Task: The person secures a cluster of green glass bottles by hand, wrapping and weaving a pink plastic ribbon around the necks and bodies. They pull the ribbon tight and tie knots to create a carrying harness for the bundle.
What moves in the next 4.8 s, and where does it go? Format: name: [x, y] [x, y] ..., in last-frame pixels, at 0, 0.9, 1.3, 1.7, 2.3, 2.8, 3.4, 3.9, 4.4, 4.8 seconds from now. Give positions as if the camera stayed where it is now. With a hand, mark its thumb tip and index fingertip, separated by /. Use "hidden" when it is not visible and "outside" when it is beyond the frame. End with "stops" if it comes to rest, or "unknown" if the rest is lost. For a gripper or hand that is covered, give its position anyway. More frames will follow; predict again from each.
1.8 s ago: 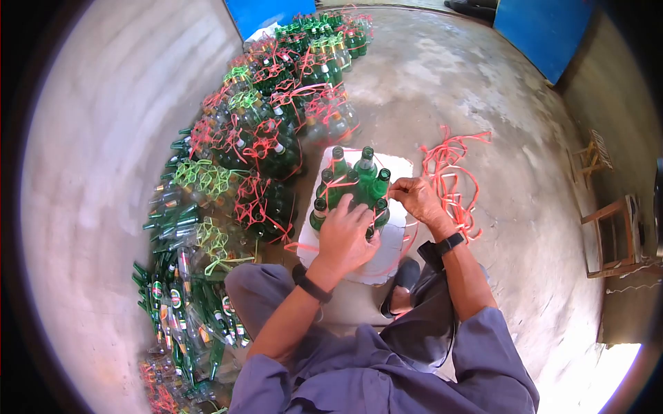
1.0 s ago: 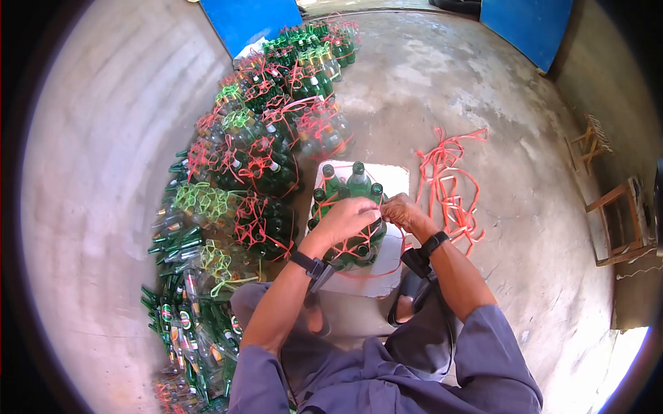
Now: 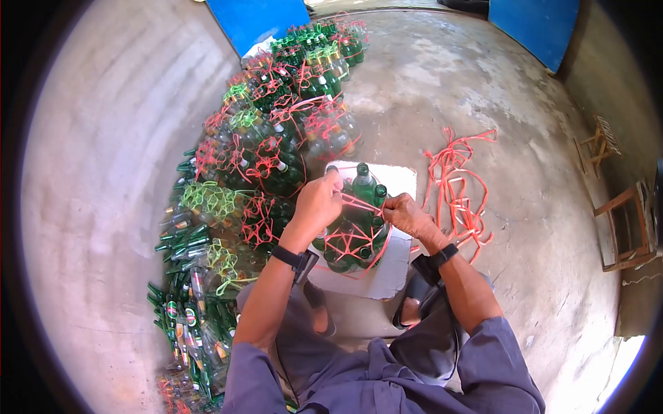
bundle of green glass bottles: [354, 217] [354, 217] [355, 215] [358, 219] [350, 217] [350, 216] [349, 223] [351, 223] [336, 213] [332, 211]
pink plastic tying ribbon: [363, 204] [377, 209] [384, 210] [391, 212] [381, 222] [378, 210] [383, 214] [382, 215] [361, 225] [356, 222]
left hand: [336, 194]/[337, 186] [355, 200]/[355, 188] [384, 245]/[381, 212] [373, 249]/[381, 220] [346, 248]/[362, 221] [356, 257]/[374, 227] [337, 282]/[310, 251] [350, 268]/[308, 242] [312, 243]/[287, 215] [306, 228]/[283, 208]
right hand: [384, 212]/[383, 218] [398, 217]/[404, 221] [399, 213]/[398, 222] [408, 217]/[406, 226] [398, 228]/[404, 232] [382, 197]/[389, 198] [389, 195]/[392, 206] [390, 196]/[396, 209] [374, 221]/[374, 229] [366, 215]/[370, 228]

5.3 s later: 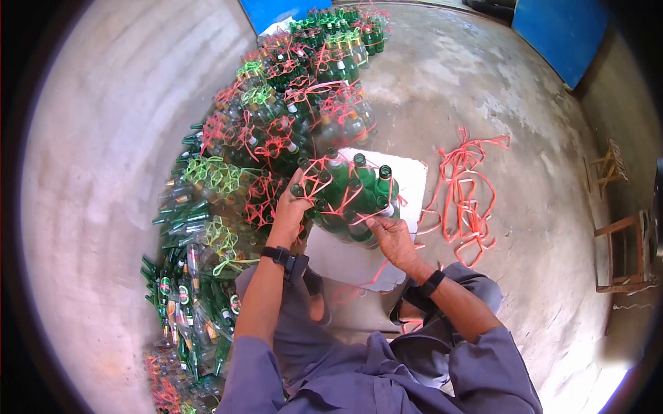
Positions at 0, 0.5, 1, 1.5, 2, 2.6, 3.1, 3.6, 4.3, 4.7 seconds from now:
bundle of green glass bottles: [348, 198] [348, 199] [351, 195] [355, 195] [356, 197] [356, 197] [356, 197] [367, 204] stops
pink plastic tying ribbon: [363, 218] [368, 216] [370, 215] [372, 216] [355, 202] [360, 203] [372, 208] [388, 218] [401, 220] [390, 207]
left hand: [311, 202]/[302, 170] [285, 215]/[286, 202] [365, 229]/[374, 193] [370, 215]/[388, 189] [337, 184]/[348, 179] [356, 171]/[359, 171] [353, 176]/[364, 174] [387, 230]/[389, 192] [378, 223]/[385, 189] [378, 223]/[384, 188]
right hand: [369, 222]/[365, 225] [377, 217]/[380, 225] [367, 218]/[364, 228] [369, 216]/[368, 233] [371, 217]/[367, 229] [370, 218]/[366, 230] [388, 220]/[384, 232] [401, 228]/[396, 237] [416, 224]/[424, 231] [397, 194]/[406, 194]

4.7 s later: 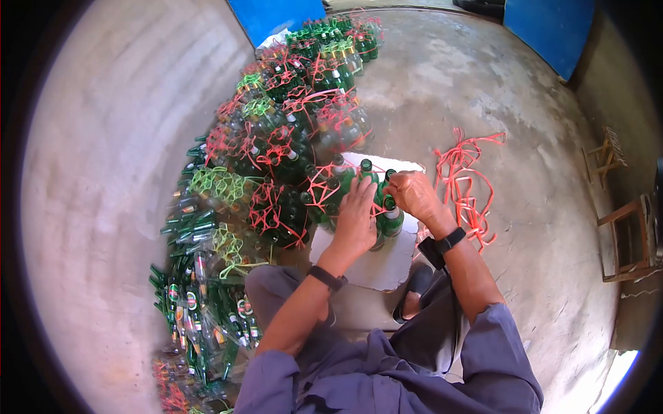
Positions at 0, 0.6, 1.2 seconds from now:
left hand: [371, 219]/[373, 185] [374, 227]/[366, 190] [325, 209]/[304, 200]
right hand: [387, 191]/[396, 190] [395, 192]/[397, 198] [388, 200]/[392, 213]

